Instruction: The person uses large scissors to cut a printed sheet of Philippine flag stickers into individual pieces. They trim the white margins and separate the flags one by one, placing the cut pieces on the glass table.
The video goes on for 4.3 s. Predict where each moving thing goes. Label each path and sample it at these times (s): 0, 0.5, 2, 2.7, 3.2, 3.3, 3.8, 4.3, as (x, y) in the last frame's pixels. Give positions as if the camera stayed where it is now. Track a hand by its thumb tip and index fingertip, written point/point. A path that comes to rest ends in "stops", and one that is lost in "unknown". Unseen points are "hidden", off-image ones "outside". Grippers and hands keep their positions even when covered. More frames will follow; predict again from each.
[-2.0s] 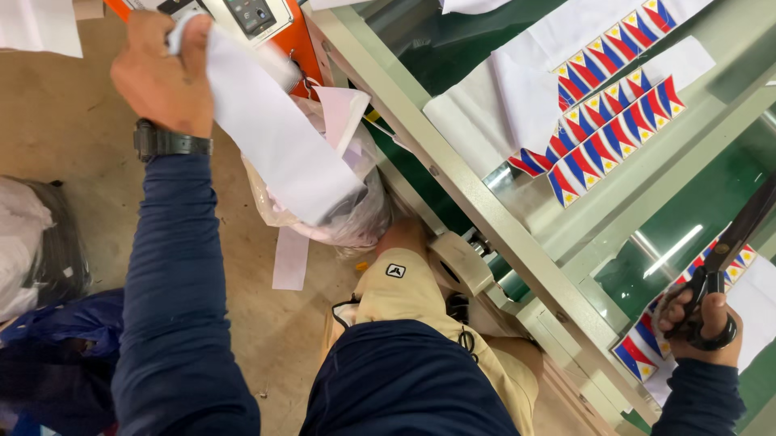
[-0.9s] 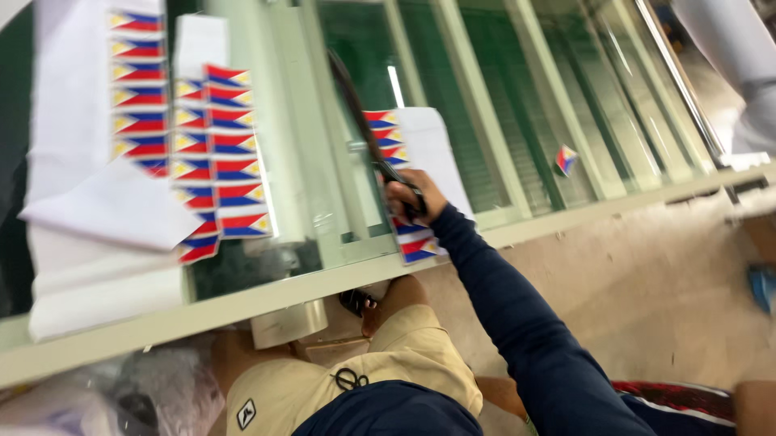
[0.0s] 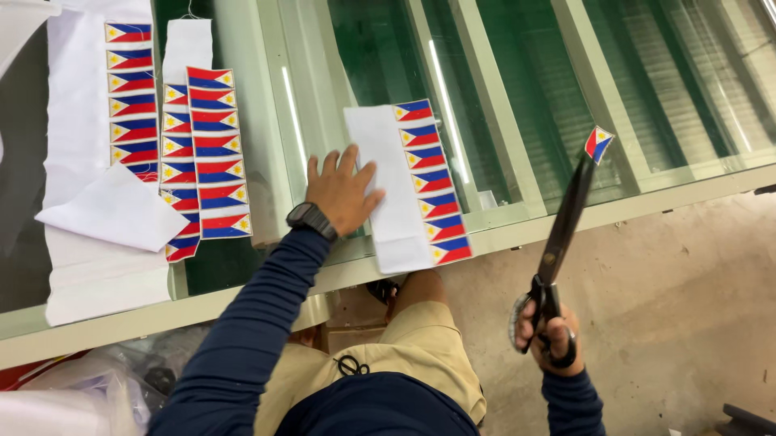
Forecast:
large black scissors: (549, 260) (488, 356) (450, 310) (451, 311) (438, 293) stops
left hand: (379, 193)/(371, 158) (416, 286)/(415, 247) (406, 273)/(400, 257) (402, 273)/(396, 261) (406, 284)/(397, 268) (407, 284)/(397, 269) (409, 283)/(400, 273) (409, 287)/(400, 276)
right hand: (563, 326)/(527, 309) (510, 419)/(493, 411) (464, 358)/(467, 365) (459, 361)/(470, 372) (459, 341)/(452, 352) (457, 333)/(448, 346) (461, 328)/(454, 343) (455, 333)/(462, 353)

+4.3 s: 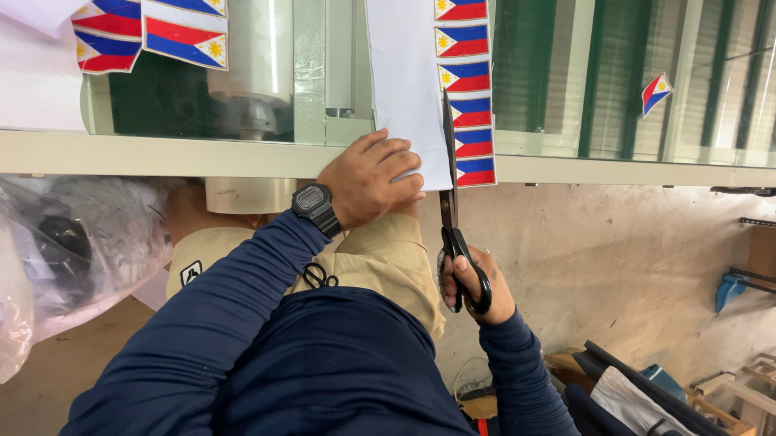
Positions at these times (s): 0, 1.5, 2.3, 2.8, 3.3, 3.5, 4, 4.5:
large black scissors: (449, 208) (453, 180) (455, 180) (455, 181) (455, 178) (454, 179) (434, 240) (433, 216)
strip of Philippine flag stickers: (466, 75) (472, 95) (474, 101) (474, 101) (473, 100) (473, 101) (449, 166) (453, 163)
left hand: (420, 196)/(414, 180) (422, 205)/(413, 196) (422, 207)/(411, 197) (422, 207)/(410, 198) (423, 206)/(410, 197) (423, 207)/(410, 197) (414, 170)/(406, 120) (393, 131)/(379, 67)
right hand: (462, 259)/(452, 277) (467, 223)/(446, 246) (482, 219)/(443, 238) (483, 218)/(451, 239) (475, 217)/(453, 238) (467, 217)/(452, 240) (440, 292)/(436, 311) (445, 267)/(426, 282)

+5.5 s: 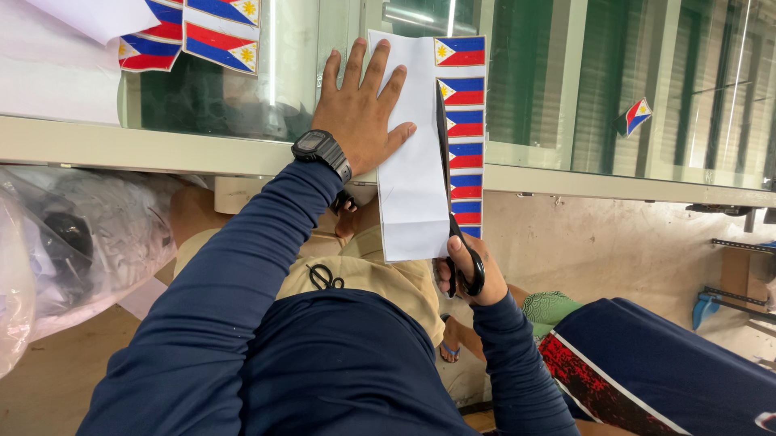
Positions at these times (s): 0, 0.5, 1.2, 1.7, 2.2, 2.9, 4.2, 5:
large black scissors: (450, 196) (448, 198) (449, 160) (448, 160) (448, 147) (440, 119) (434, 23) (417, 38)
strip of Philippine flag stickers: (466, 153) (464, 154) (468, 150) (468, 150) (469, 149) (433, 51) stops
white margin strip with a crease: hidden hidden hidden hidden hidden (403, 139) outside outside
right hand: (454, 235)/(433, 252) (456, 233)/(447, 266) (461, 195)/(438, 223) (453, 195)/(437, 221) (461, 178)/(446, 216) (447, 147)/(449, 179) (457, 50)/(437, 85) (435, 83)/(431, 108)

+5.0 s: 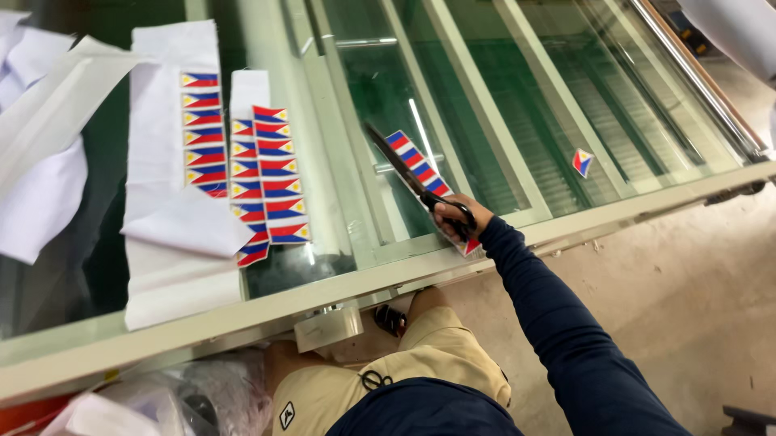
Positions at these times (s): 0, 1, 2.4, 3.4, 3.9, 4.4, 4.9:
large black scissors: (416, 185) (570, 290) (469, 310) (465, 324) stops
strip of Philippine flag stickers: (434, 188) (467, 238) (454, 236) (468, 235) stops
left hand: (165, 374)/(143, 360) (472, 277)/(464, 242) (399, 243)/(391, 243) (428, 279)/(422, 279) stops
right hand: (438, 205)/(442, 220) (607, 339)/(569, 336) (485, 368)/(486, 359) (500, 361)/(481, 365) (500, 363)/(482, 370) stops

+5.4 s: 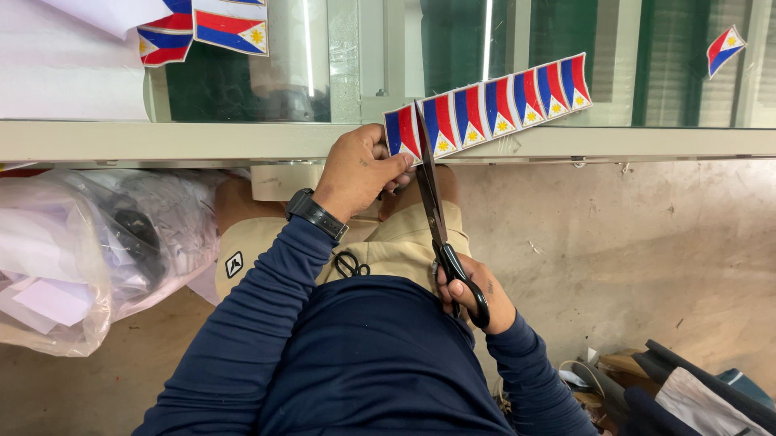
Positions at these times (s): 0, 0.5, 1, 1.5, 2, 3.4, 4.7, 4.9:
large black scissors: (436, 225) (438, 224) (434, 215) (431, 159) (426, 172) (425, 158) (488, 186) (584, 91)
strip of Philippine flag stickers: (489, 110) (488, 106) (487, 117) (496, 63) (492, 83) (491, 80) (492, 70) (492, 70)
single Philippine flag sticker: hidden hidden hidden hidden hidden hidden (465, 100) (447, 141)
left hand: (408, 157)/(407, 147) (408, 154)/(407, 145) (403, 129)/(407, 147) (411, 71)/(409, 92) (407, 89)/(407, 104) (405, 88)/(413, 104) (476, 75)/(467, 91) (458, 123)/(452, 90)
right hand: (453, 285)/(443, 283) (446, 281)/(447, 284) (453, 278)/(443, 274) (454, 217)/(433, 224) (446, 237)/(429, 240) (446, 221)/(423, 223) (479, 309)/(451, 232) (473, 230)/(481, 179)

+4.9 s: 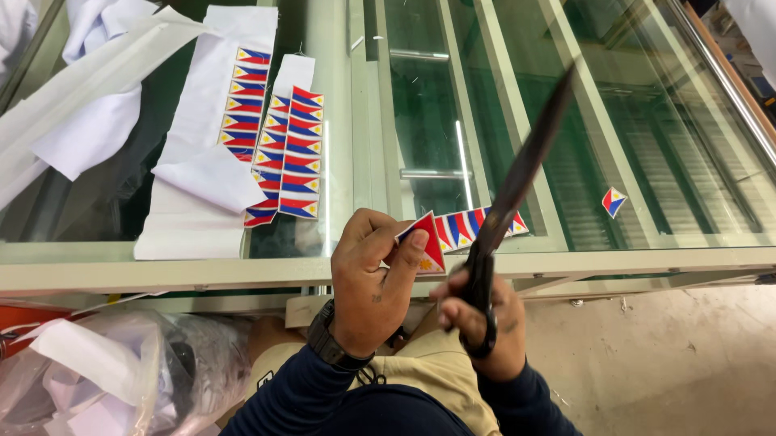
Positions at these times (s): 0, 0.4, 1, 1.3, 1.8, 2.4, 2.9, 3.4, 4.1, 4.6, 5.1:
large black scissors: (493, 228) (520, 194) (532, 209) (523, 222) (513, 239) (454, 246) (497, 280) (762, 230) (565, 215) (573, 224) (576, 222)
single Philippine flag sticker: (421, 245) (430, 275) (440, 278) (434, 270) (423, 262) (420, 283) (448, 313) (639, 255) (476, 279) (475, 307) (461, 300)
left hand: (423, 235)/(421, 226) (401, 247)/(432, 256) (413, 253)/(424, 243) (429, 282)/(436, 244) (416, 279)/(388, 212) (409, 290)/(411, 282) (445, 302)/(448, 306) (439, 258)/(438, 250) (473, 270)/(475, 279) (472, 294)/(473, 301) (458, 291)/(454, 301)
right hand: (451, 307)/(455, 282) (459, 284)/(467, 257) (469, 292)/(478, 267) (457, 298)/(468, 274) (462, 305)/(471, 285) (421, 294)/(429, 280) (462, 316)/(472, 308) (651, 262)/(669, 257) (500, 288)/(514, 264) (501, 291)/(516, 270) (494, 285)/(513, 265)

